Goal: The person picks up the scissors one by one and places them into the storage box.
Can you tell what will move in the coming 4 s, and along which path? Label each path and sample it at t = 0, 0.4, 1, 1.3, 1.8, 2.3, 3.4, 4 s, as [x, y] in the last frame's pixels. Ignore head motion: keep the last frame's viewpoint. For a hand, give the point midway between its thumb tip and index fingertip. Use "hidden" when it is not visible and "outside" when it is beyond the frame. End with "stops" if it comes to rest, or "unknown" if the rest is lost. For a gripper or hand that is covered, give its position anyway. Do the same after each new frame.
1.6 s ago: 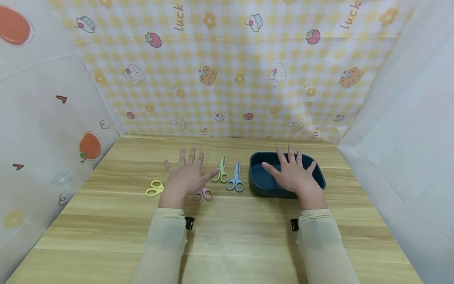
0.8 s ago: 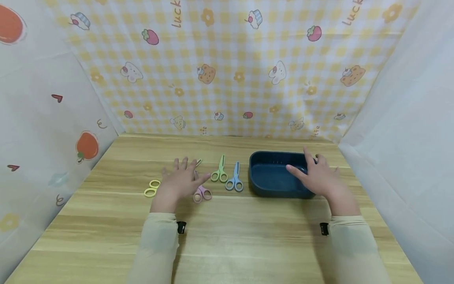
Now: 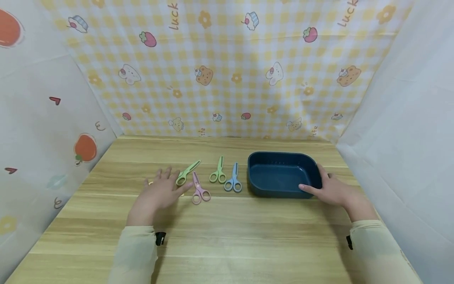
yellow scissors: [158, 193] [158, 193] [158, 193] [158, 193] [162, 195] [164, 194] [168, 180] [188, 165]
left hand: [183, 176] [178, 180] [155, 189] [150, 190] [147, 192] [148, 194] [150, 177] [170, 162]

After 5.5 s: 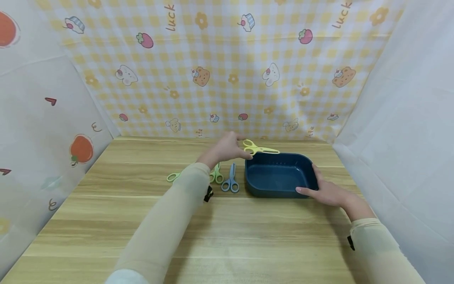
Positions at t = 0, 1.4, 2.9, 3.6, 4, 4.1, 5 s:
yellow scissors: [260, 149] [275, 171] [265, 173] stops
left hand: [248, 148] [265, 171] [245, 149] [185, 147] [169, 171] [170, 176] [170, 186]

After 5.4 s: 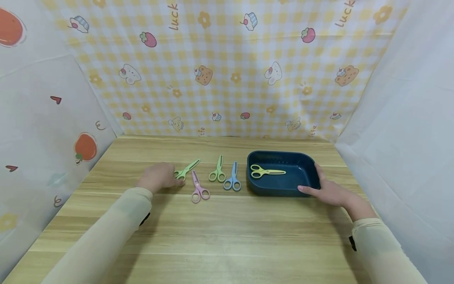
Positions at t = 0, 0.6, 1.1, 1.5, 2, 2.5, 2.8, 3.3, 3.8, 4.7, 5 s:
green scissors: [186, 170] [186, 170] [184, 165] [183, 162] [186, 155] [197, 147] [204, 146] [219, 143] [237, 140] [268, 154] [272, 164]
left hand: [173, 184] [174, 182] [173, 176] [172, 172] [175, 163] [184, 155] [193, 153] [211, 149] [227, 147] [258, 159] [264, 170]

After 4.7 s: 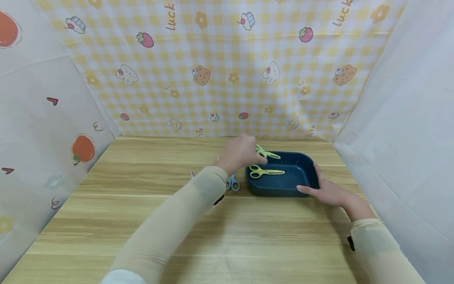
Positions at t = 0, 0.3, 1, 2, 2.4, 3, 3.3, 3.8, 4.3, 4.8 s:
green scissors: [266, 154] [271, 165] [271, 170] [273, 183] stops
pink scissors: [192, 174] [192, 174] [192, 174] [192, 174] [192, 174] [192, 174] [192, 174] [198, 195] [182, 185] [176, 183]
left hand: [257, 159] [263, 170] [264, 179] [260, 179] [259, 173] [222, 168] [203, 184] [196, 194] [172, 190] [164, 191]

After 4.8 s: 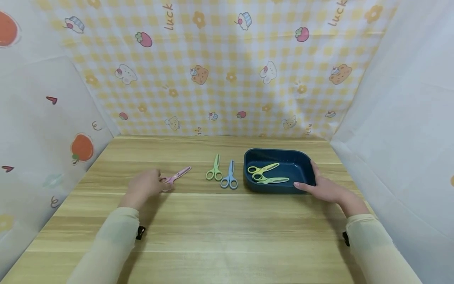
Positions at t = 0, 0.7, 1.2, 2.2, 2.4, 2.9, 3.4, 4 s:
pink scissors: [175, 177] [174, 178] [175, 175] [178, 158] [185, 155] [205, 151] [229, 149] [246, 145]
left hand: [163, 189] [161, 192] [164, 188] [167, 160] [172, 156] [193, 153] [219, 150] [237, 149]

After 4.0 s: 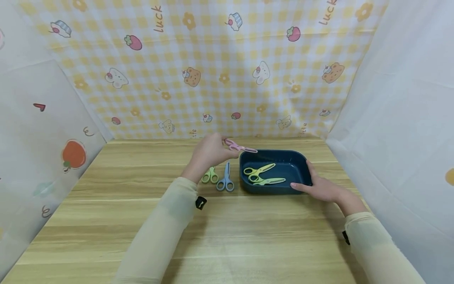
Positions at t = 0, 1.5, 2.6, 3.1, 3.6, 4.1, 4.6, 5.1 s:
pink scissors: [240, 148] [270, 163] [267, 170] stops
left hand: [232, 152] [265, 159] [254, 168] [253, 166] [240, 157] [212, 164] [206, 183] [202, 186]

